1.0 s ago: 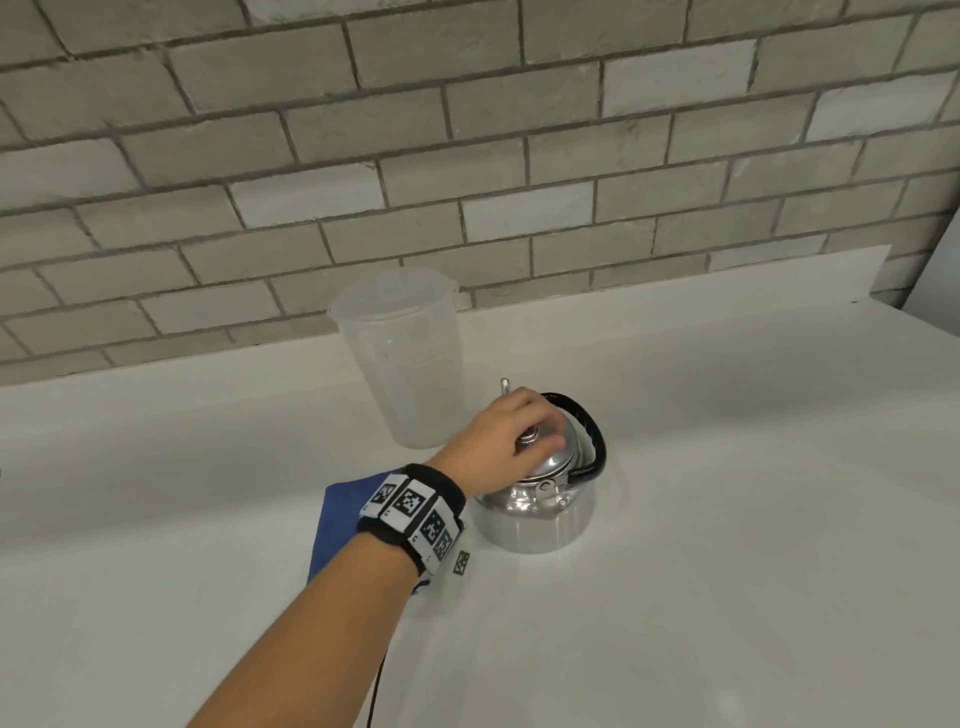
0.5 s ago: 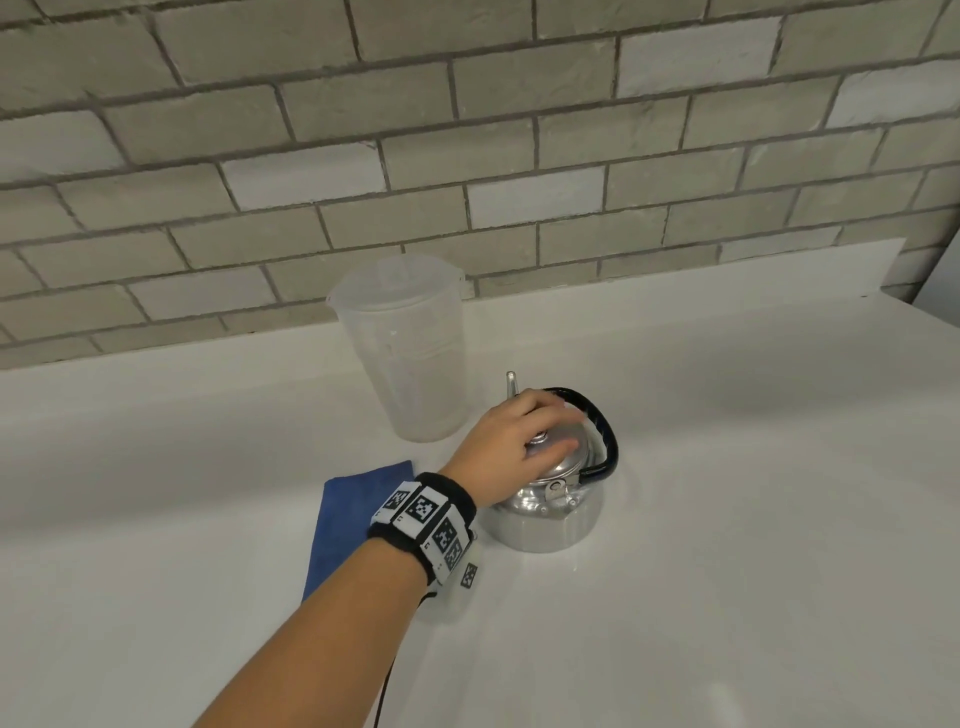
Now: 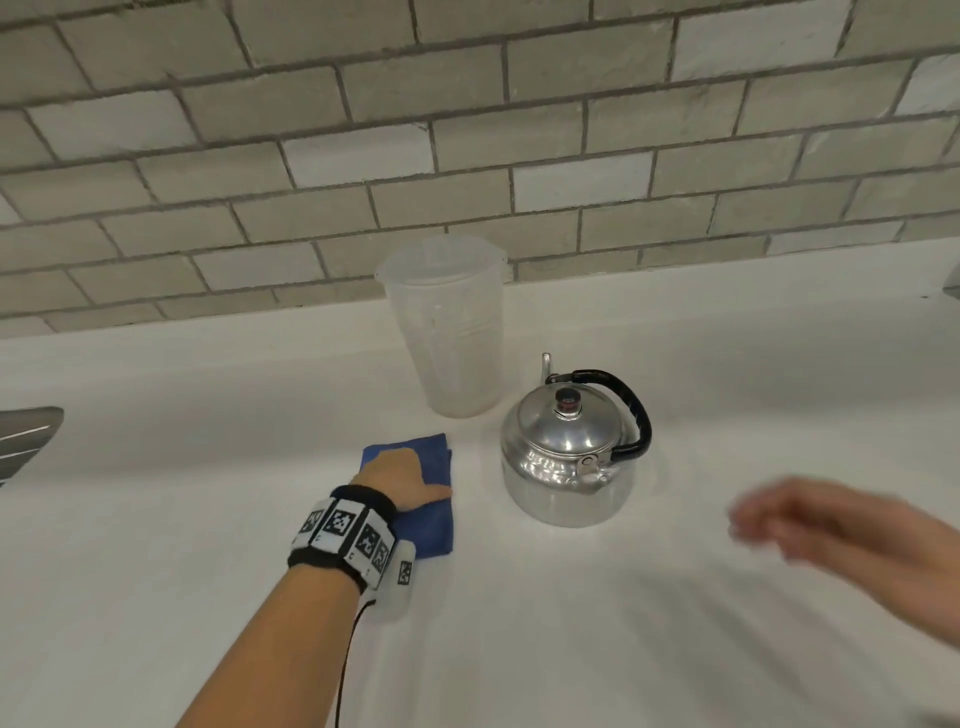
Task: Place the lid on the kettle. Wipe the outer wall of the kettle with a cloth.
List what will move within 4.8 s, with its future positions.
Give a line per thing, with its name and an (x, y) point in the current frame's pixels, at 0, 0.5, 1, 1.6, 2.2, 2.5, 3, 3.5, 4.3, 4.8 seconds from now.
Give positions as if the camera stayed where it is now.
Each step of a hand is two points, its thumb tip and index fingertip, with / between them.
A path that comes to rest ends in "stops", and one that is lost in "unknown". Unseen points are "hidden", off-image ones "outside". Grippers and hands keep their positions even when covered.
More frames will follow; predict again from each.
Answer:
blue cloth: (448, 476) (524, 468) (514, 433) (511, 426) (504, 429) (496, 441) (516, 440) (526, 437) (526, 441) (499, 434)

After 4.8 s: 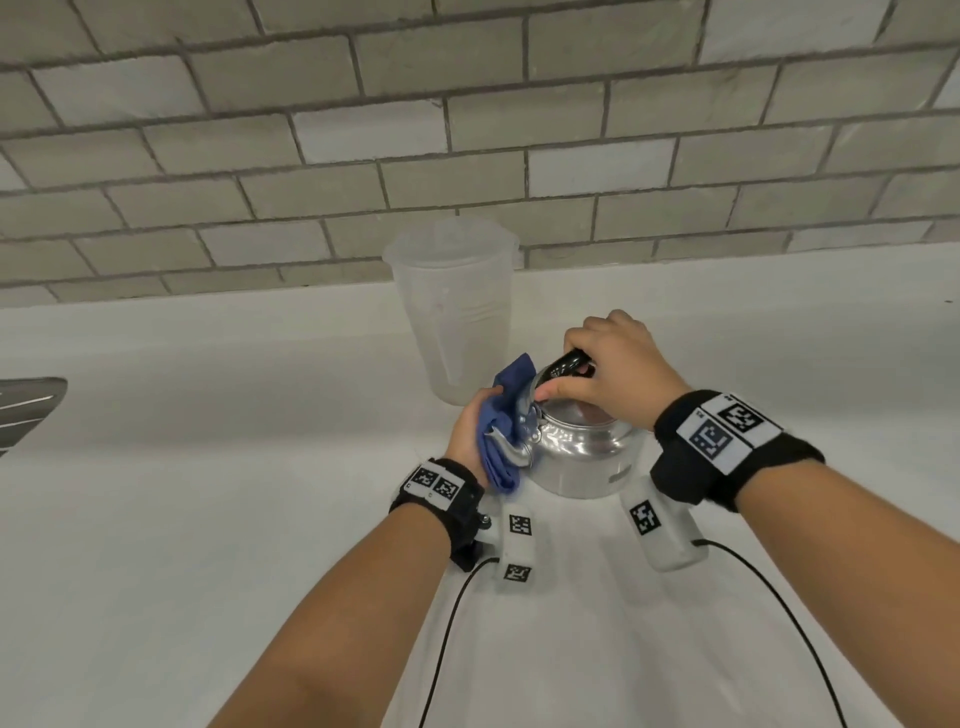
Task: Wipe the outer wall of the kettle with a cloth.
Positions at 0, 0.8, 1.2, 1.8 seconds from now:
blue cloth: (502, 423) (557, 432) (552, 432) (484, 462)
left hand: (500, 389)/(521, 396) (523, 390)/(515, 393) (522, 389)/(527, 384) (479, 383)/(487, 429)
right hand: (533, 392)/(575, 369) (538, 353)/(555, 352) (540, 352)/(561, 361) (539, 341)/(567, 354)

